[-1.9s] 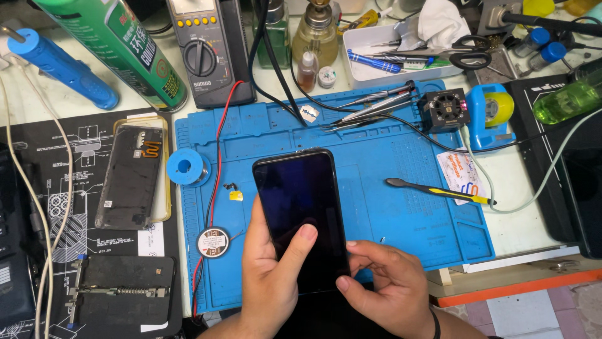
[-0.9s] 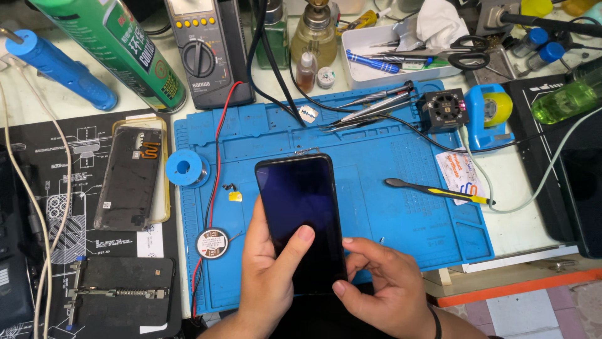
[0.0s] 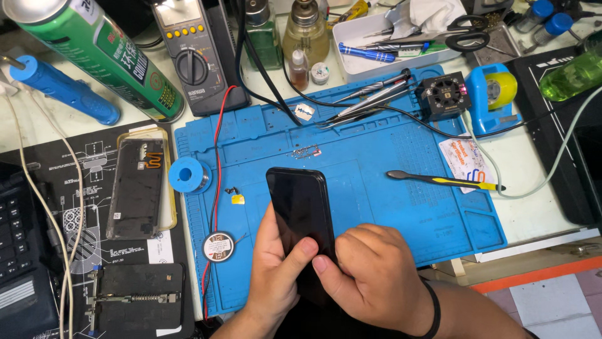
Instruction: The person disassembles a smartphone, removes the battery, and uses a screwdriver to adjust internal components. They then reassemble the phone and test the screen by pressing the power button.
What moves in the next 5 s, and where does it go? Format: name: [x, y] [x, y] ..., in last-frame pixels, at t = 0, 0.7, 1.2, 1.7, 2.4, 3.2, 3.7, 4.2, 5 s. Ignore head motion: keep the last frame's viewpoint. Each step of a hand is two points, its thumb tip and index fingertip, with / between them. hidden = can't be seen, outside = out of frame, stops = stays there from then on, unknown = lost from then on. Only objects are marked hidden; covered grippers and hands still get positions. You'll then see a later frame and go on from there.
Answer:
black smartphone with open back: [303, 231] [343, 241] [340, 256] [367, 196] [280, 237] [286, 236] [300, 232] [310, 225] [330, 205]
left hand: [311, 241]/[295, 190] [332, 264]/[332, 227] [344, 266]/[343, 238] [314, 235]/[288, 205] [263, 233]/[265, 212] [298, 233]/[272, 209] [309, 227]/[285, 203] [315, 225]/[291, 197] [306, 238]/[325, 214]
right hand: [314, 263]/[353, 272] [353, 254]/[360, 227] [353, 266]/[354, 241] [432, 193]/[434, 166] [310, 283]/[304, 240] [322, 258]/[329, 237] [336, 249]/[344, 224] [347, 244]/[354, 216] [317, 263]/[352, 185]

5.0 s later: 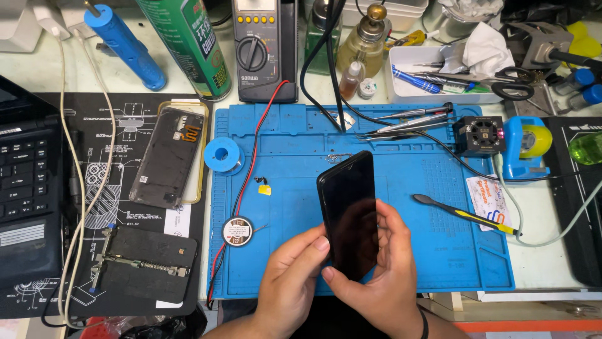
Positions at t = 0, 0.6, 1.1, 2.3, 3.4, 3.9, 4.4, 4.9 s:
black smartphone with open back: [350, 217] [351, 219] [348, 219] [340, 224] [335, 270] [346, 241] [332, 241] [333, 243]
left hand: [320, 244]/[341, 224] [324, 252]/[342, 226] [320, 252]/[340, 229] [304, 249]/[326, 245] [320, 267]/[320, 244] [268, 259]/[258, 226] [287, 268]/[265, 222] [303, 294]/[267, 233]
right hand: [326, 270]/[376, 202] [328, 273]/[378, 202] [326, 272]/[381, 204] [319, 274]/[380, 210] [351, 260]/[355, 235] [376, 255]/[365, 242] [357, 273]/[348, 250] [414, 268]/[408, 243]

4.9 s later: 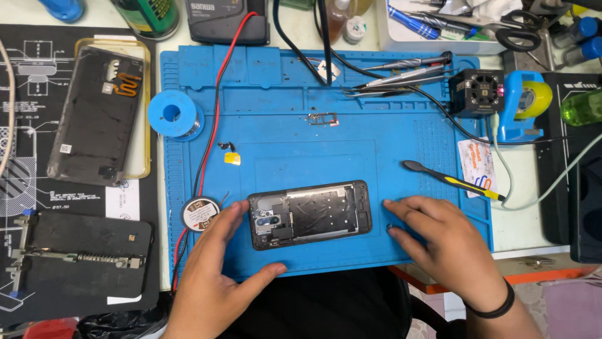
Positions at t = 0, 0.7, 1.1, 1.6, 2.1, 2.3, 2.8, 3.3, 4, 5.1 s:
black smartphone with open back: [310, 214] [310, 214] [328, 212] [335, 202] [336, 197] [336, 197] [334, 200] [336, 201] [358, 200] [351, 207]
left hand: [279, 268]/[235, 204] [284, 262]/[246, 205] [293, 247]/[272, 200] [302, 267]/[265, 199] [298, 262]/[264, 201] [297, 262]/[266, 204] [301, 266]/[266, 205] [296, 266]/[284, 261] [309, 259]/[296, 243] [297, 265]/[285, 246]
right hand: [394, 233]/[389, 209] [446, 147]/[440, 140] [374, 219]/[367, 171] [372, 230]/[350, 171] [392, 160]/[411, 158] [360, 183]/[362, 162] [342, 219]/[330, 186] [413, 176]/[417, 163] [372, 214]/[366, 183] [362, 191]/[359, 184]

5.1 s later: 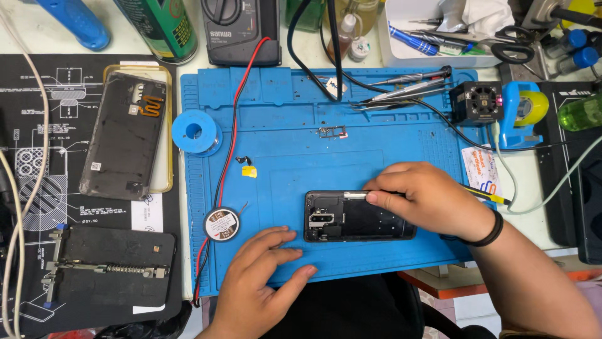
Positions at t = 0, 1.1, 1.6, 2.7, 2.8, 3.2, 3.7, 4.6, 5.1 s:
black smartphone with open back: [359, 216] [337, 220] [341, 214] [353, 207] stops
blue electric screwdriver tool with long metal shaft: [77, 21] [77, 21] [77, 21] outside [40, 2] [305, 230] [364, 155] [367, 193] [405, 204]
left hand: [311, 273]/[299, 256] [287, 270]/[272, 259] [297, 259]/[283, 247] [322, 242]/[310, 233] [293, 253]/[276, 249] [164, 268]/[119, 249] [306, 244]/[292, 218] [345, 184]/[324, 155] [266, 102]/[266, 84]
right hand: [370, 200]/[367, 193] [472, 214]/[481, 209] [372, 232]/[357, 193] outside outside [272, 233]/[259, 208] [337, 155]/[332, 136] [372, 118]/[328, 145] [374, 172]/[354, 160]

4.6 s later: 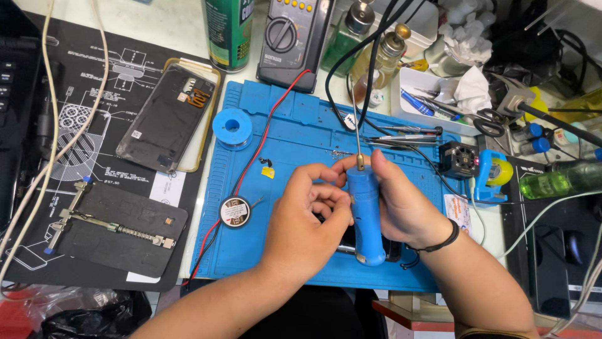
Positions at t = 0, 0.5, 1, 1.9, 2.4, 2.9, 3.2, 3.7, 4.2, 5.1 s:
blue electric screwdriver tool with long metal shaft: [366, 215] [394, 233] [379, 286] [359, 270] [361, 261] [361, 249] [356, 255] [336, 258] [340, 253] [426, 245]
left hand: [349, 203]/[335, 175] [290, 124]/[293, 109] [281, 289]/[278, 274] [217, 304]/[194, 307] [172, 289]/[145, 301] [190, 288]/[197, 259] [209, 300]/[197, 289] [195, 313]/[181, 303] [134, 301]/[109, 309] [75, 282]/[65, 290]
right hand: [380, 153]/[336, 170] [372, 200]/[355, 189] [349, 311]/[335, 283] [309, 288]/[314, 274] [322, 275]/[320, 257] [317, 270]/[317, 255] [305, 279]/[306, 264] [287, 287]/[296, 273] [288, 285]/[291, 267] [401, 225]/[396, 219]

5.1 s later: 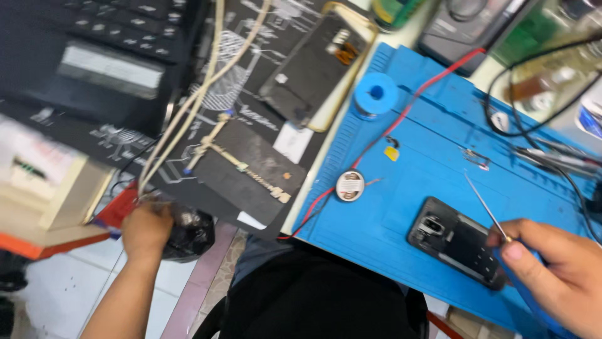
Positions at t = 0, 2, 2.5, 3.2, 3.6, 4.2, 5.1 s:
blue electric screwdriver tool with long metal shaft: [536, 287] hidden hidden outside [480, 313] [487, 313] [494, 308]

